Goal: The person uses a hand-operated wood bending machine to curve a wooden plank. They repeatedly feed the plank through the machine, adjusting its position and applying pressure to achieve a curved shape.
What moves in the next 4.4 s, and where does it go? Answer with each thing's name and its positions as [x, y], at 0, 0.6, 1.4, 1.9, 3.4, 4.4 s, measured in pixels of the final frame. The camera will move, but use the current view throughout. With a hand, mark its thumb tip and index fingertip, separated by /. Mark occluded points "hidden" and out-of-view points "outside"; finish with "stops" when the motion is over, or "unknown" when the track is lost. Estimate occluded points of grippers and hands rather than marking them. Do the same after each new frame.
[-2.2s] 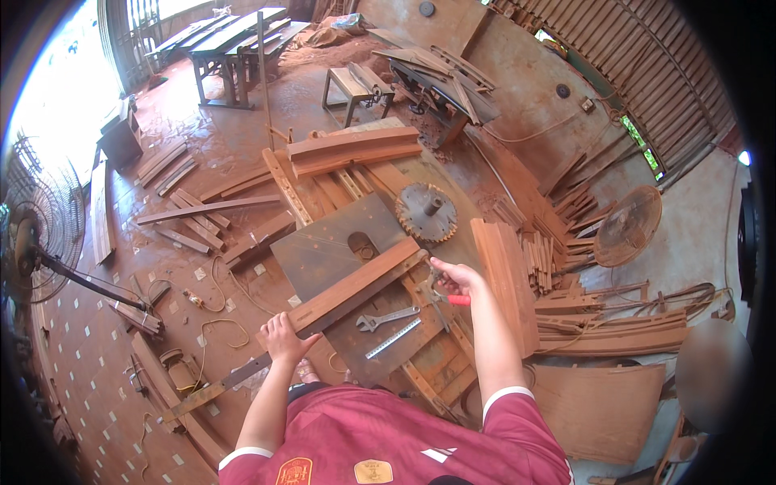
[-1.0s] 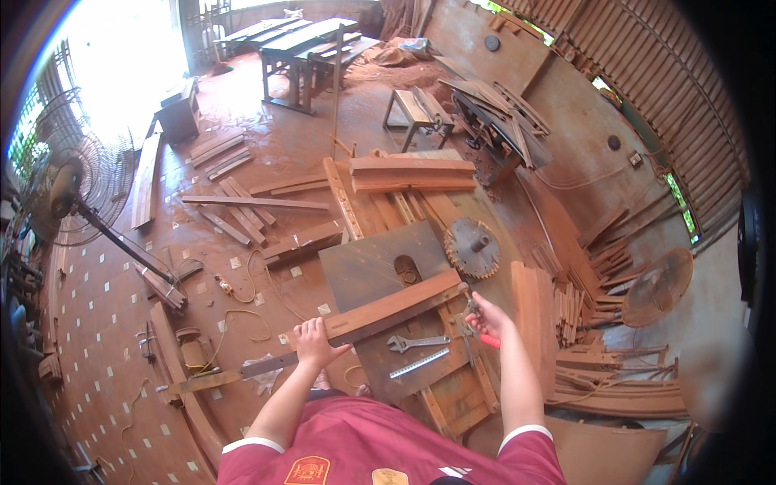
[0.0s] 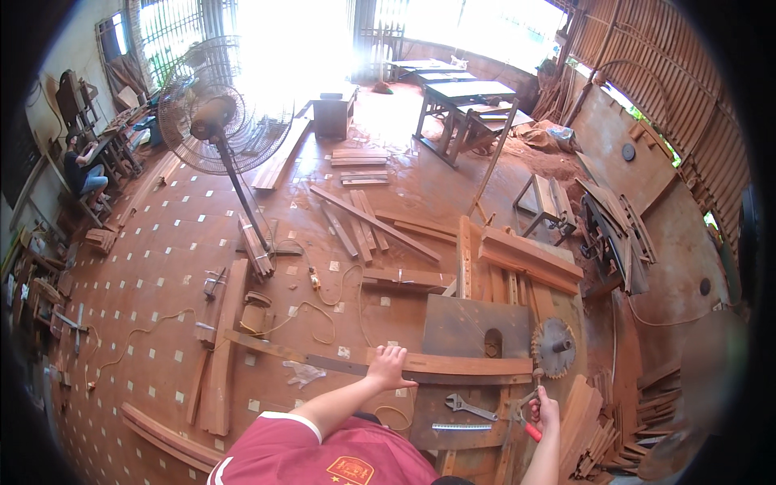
red-handled toggle clamp: [527, 406] [521, 408] [510, 405] [512, 405] stops
left hand: [415, 384]/[403, 348] [413, 387]/[401, 350] [405, 383]/[396, 349] [408, 382]/[399, 350] [411, 368]/[401, 350] [414, 369]/[402, 350]
right hand: [541, 386]/[533, 404] [507, 439]/[514, 449] [504, 431]/[503, 439] [503, 431]/[502, 439] [505, 430]/[509, 433] [508, 429]/[510, 436]

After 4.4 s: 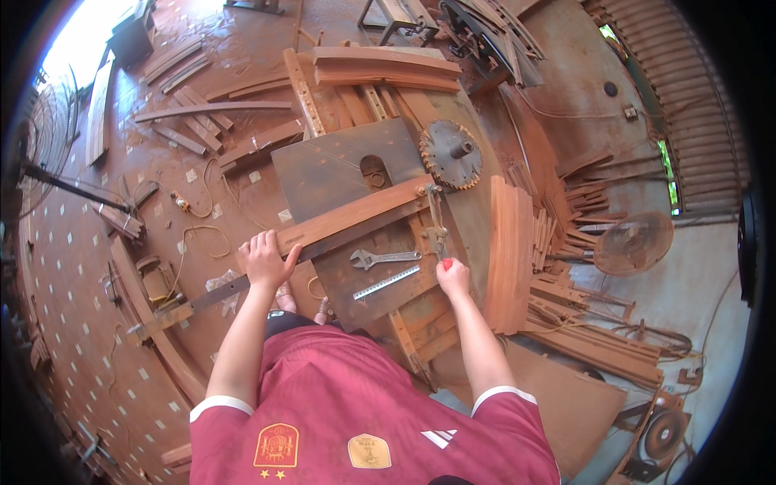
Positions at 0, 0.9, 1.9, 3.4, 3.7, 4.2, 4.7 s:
curved wooden plank: [342, 218] [334, 221] [336, 219] [338, 216] [336, 203] [330, 189] [328, 180]
red-handled toggle clamp: [438, 232] [446, 227] [445, 225] [439, 223] [430, 216] [423, 204] [423, 195]
sliding metal saw table with fence: [361, 221] [365, 218] [365, 216] [363, 215] [356, 204] [349, 190] [348, 181]
left hand: [297, 246]/[273, 232] [301, 245]/[274, 232] [303, 248]/[275, 230] [309, 254]/[273, 228] [294, 236]/[265, 218] [286, 222]/[259, 205] [283, 211]/[259, 195]
right hand: [439, 260]/[445, 265] [446, 259]/[450, 266] [444, 259]/[448, 270] [439, 256]/[443, 265] [431, 248]/[434, 256] [425, 237]/[428, 246] [425, 228]/[427, 237]

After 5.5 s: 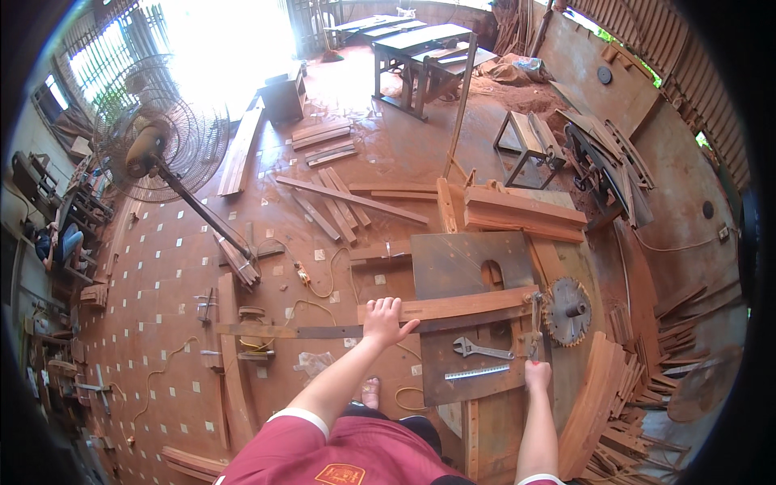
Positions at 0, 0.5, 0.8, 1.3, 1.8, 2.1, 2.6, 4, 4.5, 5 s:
curved wooden plank: [453, 306] [453, 316] [450, 329] [464, 348] [464, 362] [464, 370] [464, 372] [468, 348] [469, 335] [463, 324]
red-handled toggle clamp: [533, 333] [529, 339] [526, 352] [529, 372] [531, 383] [531, 390] [532, 392] [530, 371] [531, 358] [529, 349]
sliding metal saw table with fence: [475, 313] [473, 324] [472, 338] [477, 357] [478, 372] [480, 379] [481, 380] [483, 358] [481, 344] [478, 334]
left hand: [417, 321]/[396, 302] [414, 331]/[394, 312] [411, 345]/[392, 323] [413, 366]/[395, 345] [414, 382]/[395, 363] [416, 390]/[398, 372] [418, 391]/[399, 372] [417, 366]/[399, 351] [417, 352]/[398, 336] [415, 341]/[397, 323]
right hand: [529, 361]/[529, 369] [524, 369]/[524, 375] [522, 381]/[523, 388] [523, 399]/[523, 406] [524, 412]/[524, 417] [524, 418]/[523, 423] [525, 420]/[525, 425] [525, 399]/[524, 404] [526, 387]/[525, 393] [526, 378]/[525, 384]

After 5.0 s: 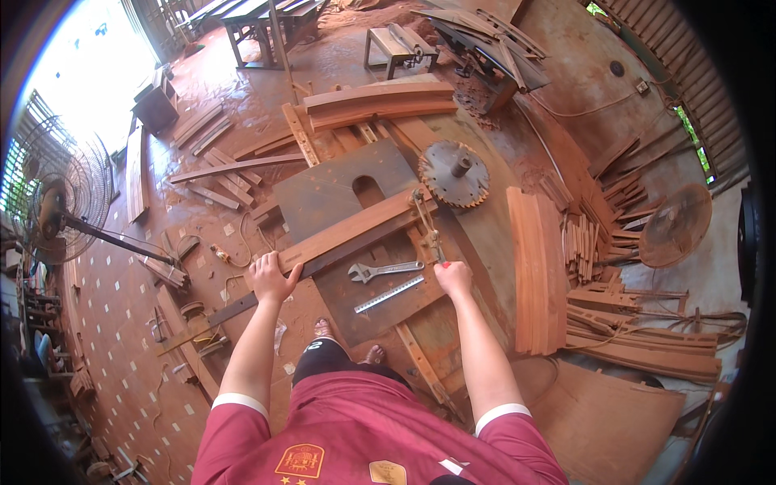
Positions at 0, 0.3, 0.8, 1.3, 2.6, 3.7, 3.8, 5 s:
curved wooden plank: [342, 232] [341, 226] [335, 220] [332, 214] [342, 232] [357, 269] [356, 269] [371, 289]
red-handled toggle clamp: [430, 234] [429, 229] [424, 222] [418, 216] [430, 234] [452, 262] [452, 262] [463, 286]
sliding metal saw table with fence: [361, 235] [360, 231] [355, 223] [349, 215] [362, 236] [388, 268] [387, 268] [396, 290]
left hand: [300, 265]/[277, 254] [297, 260]/[274, 250] [293, 252]/[271, 243] [289, 246]/[267, 235] [299, 266]/[276, 256] [323, 298]/[297, 291] [324, 299]/[298, 293] [333, 323]/[307, 311]
right hand: [439, 265]/[443, 272] [437, 260]/[441, 268] [432, 253]/[437, 260] [428, 247]/[432, 257] [438, 266]/[444, 271] [460, 291]/[462, 297] [461, 292]/[462, 298] [470, 318]/[473, 323]

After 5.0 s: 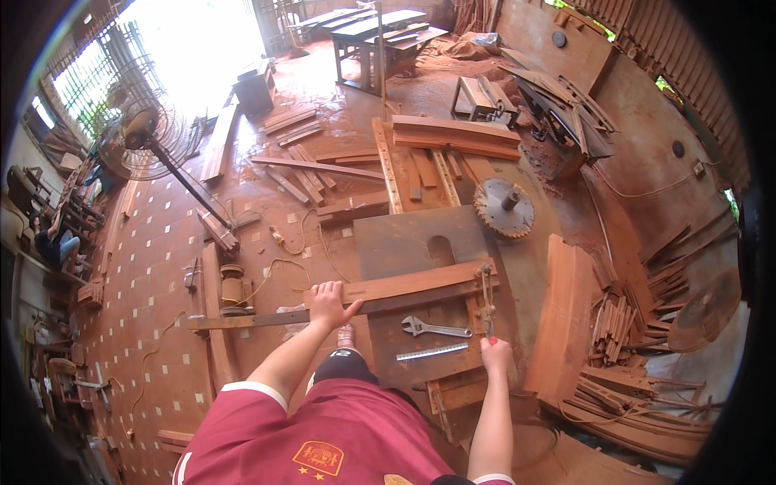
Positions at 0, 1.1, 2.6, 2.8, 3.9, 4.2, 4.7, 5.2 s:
right hand: [486, 339]/[487, 347] [484, 339]/[485, 347] [482, 332]/[483, 341] [482, 331]/[483, 340] [482, 330]/[484, 339] [483, 331]/[484, 338] [491, 329]/[489, 340] [507, 312]/[504, 317]

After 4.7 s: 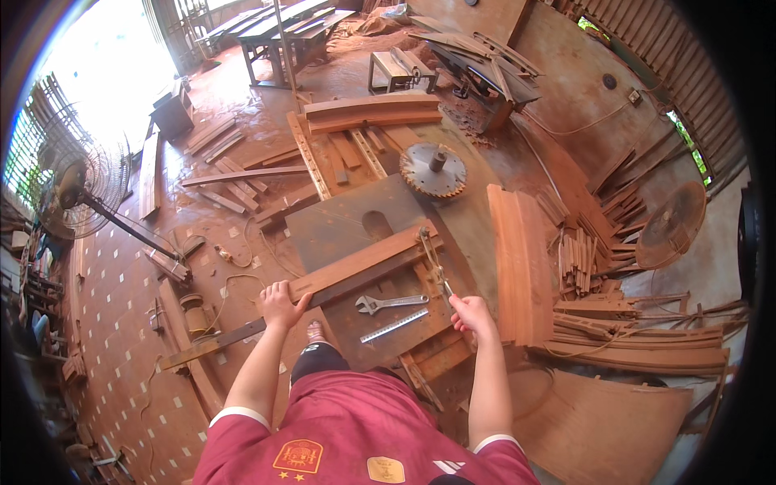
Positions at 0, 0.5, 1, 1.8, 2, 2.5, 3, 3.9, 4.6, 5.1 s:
curved wooden plank: [349, 264] [351, 264] [352, 264] [341, 258] [339, 257] [345, 269] [346, 264] [351, 264] [344, 261] [336, 242]
red-handled toggle clamp: [436, 268] [445, 275] [445, 272] [440, 269] [441, 269] [441, 271] [440, 271] [438, 270] [431, 266] [424, 248]
sliding metal saw table with fence: [370, 267] [370, 267] [370, 267] [370, 267] [370, 267] [370, 267] [370, 267] [370, 267] [364, 259] [356, 242]
left hand: [309, 295]/[287, 284] [307, 295]/[286, 283] [308, 296]/[286, 285] [289, 291]/[270, 274] [284, 288]/[267, 274] [292, 294]/[279, 292] [299, 292]/[281, 286] [309, 301]/[285, 283] [313, 295]/[285, 274] [305, 275]/[278, 255]
right hand: [450, 298]/[451, 309] [459, 280]/[459, 284] [439, 259]/[456, 267] [445, 285]/[465, 285] [445, 292]/[463, 294] [445, 306]/[461, 314] [448, 316]/[464, 315] [450, 313]/[462, 310] [439, 298]/[443, 310] [430, 279]/[436, 291]

